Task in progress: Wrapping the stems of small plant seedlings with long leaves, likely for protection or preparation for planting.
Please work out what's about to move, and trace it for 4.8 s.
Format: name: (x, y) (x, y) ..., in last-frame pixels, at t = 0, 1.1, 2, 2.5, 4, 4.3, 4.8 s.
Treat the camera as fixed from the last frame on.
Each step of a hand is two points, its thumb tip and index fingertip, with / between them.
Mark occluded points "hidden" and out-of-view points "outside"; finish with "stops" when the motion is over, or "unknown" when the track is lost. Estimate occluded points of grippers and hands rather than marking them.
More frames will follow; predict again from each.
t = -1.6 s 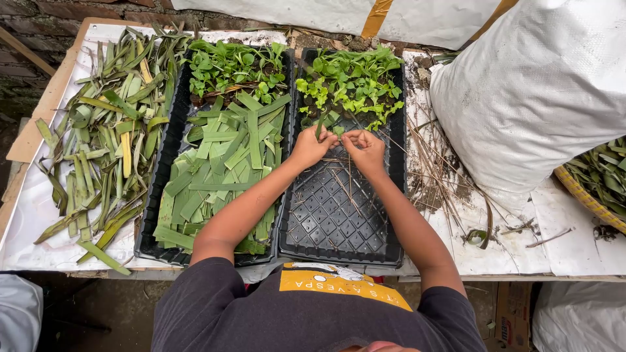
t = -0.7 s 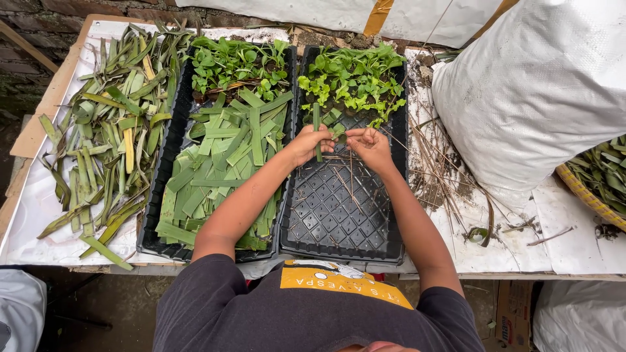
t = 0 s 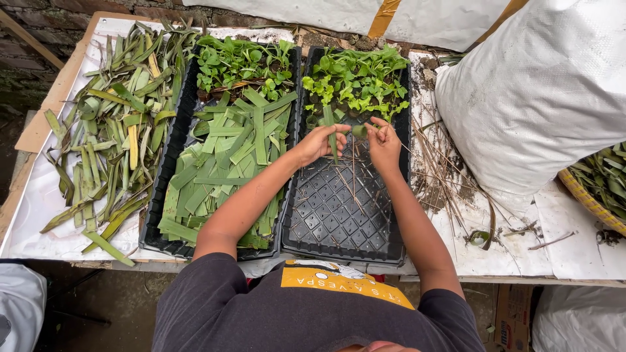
long thin stick: hidden hidden (405, 52) (438, 45) hidden (515, 91) (480, 60)
left hand: (336, 128)/(350, 128) (341, 130)/(343, 123) (342, 133)/(339, 125) (349, 142)/(351, 137) (347, 135)/(350, 133) stops
right hand: (371, 130)/(380, 143) (342, 145)/(367, 156) (345, 146)/(370, 156) (360, 135)/(381, 149) (363, 133)/(384, 145) (354, 138)/(378, 152) (350, 136)/(373, 150)

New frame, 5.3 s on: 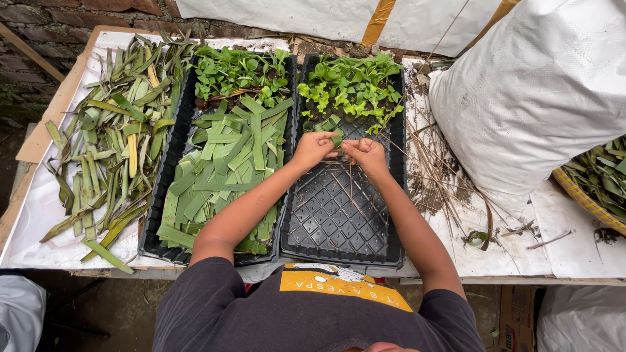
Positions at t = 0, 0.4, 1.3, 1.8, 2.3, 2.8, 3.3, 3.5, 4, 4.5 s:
long thin stick: (429, 56) (423, 56) (490, 75) (495, 106) (498, 114) (497, 114) (500, 103) (492, 90) (495, 127) (489, 180)

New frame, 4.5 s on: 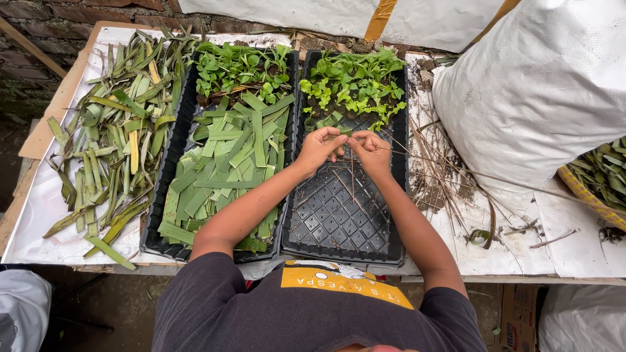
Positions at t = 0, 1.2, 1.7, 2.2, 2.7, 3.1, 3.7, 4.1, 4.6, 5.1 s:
long thin stick: (494, 178) (485, 170) (483, 173) (483, 180) (491, 241) (490, 227) (478, 161) (485, 149) (493, 139) (495, 142)
right hand: (348, 138)/(371, 155) (368, 132)/(359, 140) (355, 135)/(358, 131) (350, 137)/(359, 139) (350, 139)/(357, 146) (348, 139)/(359, 155) (355, 136)/(364, 137) stops

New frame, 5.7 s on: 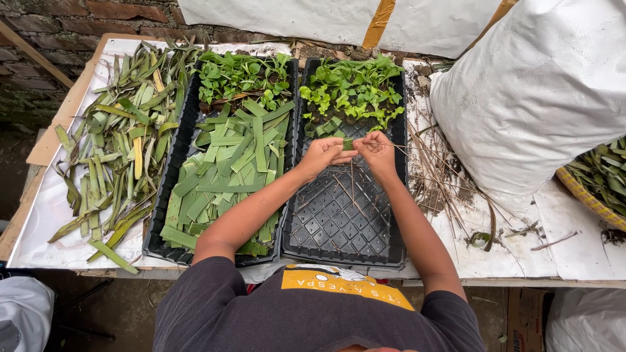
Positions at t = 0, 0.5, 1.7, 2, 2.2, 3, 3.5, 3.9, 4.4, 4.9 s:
long thin stick: (489, 154) (490, 148) (490, 145) (490, 148) (490, 148) (493, 137) (477, 120) hidden hidden hidden
right hand: (356, 141)/(366, 140) (354, 142)/(363, 138) (359, 139)/(369, 138) (356, 141)/(369, 139) (354, 144)/(367, 141) (360, 137)/(356, 135) (372, 135)/(362, 135) (368, 138)/(364, 148) (358, 142)/(375, 148) (356, 143)/(375, 146)

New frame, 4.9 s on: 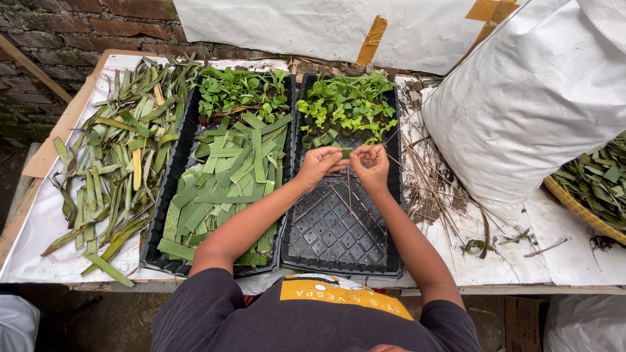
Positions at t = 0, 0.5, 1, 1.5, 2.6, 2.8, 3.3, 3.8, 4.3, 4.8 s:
green leaf strip: (346, 153) (346, 153) (335, 166) stops
long thin stick: hidden hidden hidden (426, 63) (398, 67) (395, 69) (394, 68) stops
left hand: (342, 155)/(345, 148) (342, 153)/(346, 150) (337, 144)/(342, 144) (276, 182)/(275, 171) (261, 156)/(258, 148) (261, 148)/(257, 148) (255, 142)/(254, 134) (245, 136)/(246, 126) (234, 129)/(235, 124) (257, 156)/(255, 152)
right hand: (352, 154)/(371, 157) (353, 155)/(370, 156) (360, 151)/(376, 153) (371, 150)/(378, 155) stops

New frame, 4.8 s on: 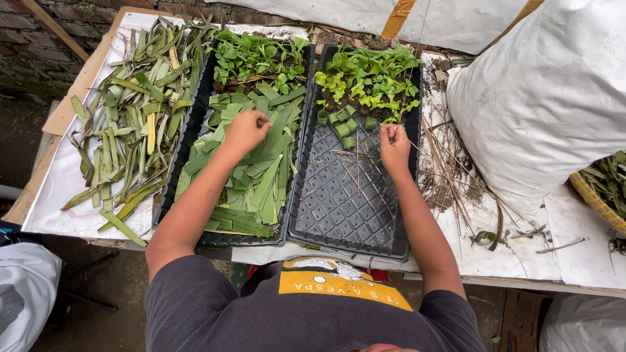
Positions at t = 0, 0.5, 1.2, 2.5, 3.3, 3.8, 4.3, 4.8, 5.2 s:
long thin stick: (419, 44) (420, 43) (417, 42) (360, 39) (372, 51) (373, 50) (374, 49) (383, 54) hidden
green leaf strip: hidden (268, 109) (264, 113) (357, 144) (356, 140) (350, 125) (347, 140) (360, 140) (357, 135)
left hand: (269, 126)/(267, 122) (268, 116)/(264, 117) (263, 107)/(261, 103) (357, 154)/(362, 152) (352, 145)/(357, 140) (351, 138)/(357, 137) (346, 130)/(351, 125) (352, 141)/(359, 135) (353, 141)/(357, 141)
right hand: (385, 129)/(390, 137) (385, 130)/(390, 138) (384, 130)/(389, 138) (362, 140)/(379, 148) (364, 138)/(386, 142) (366, 136)/(385, 147) (354, 149)/(373, 147) (364, 143)/(381, 139) (361, 143)/(382, 139)

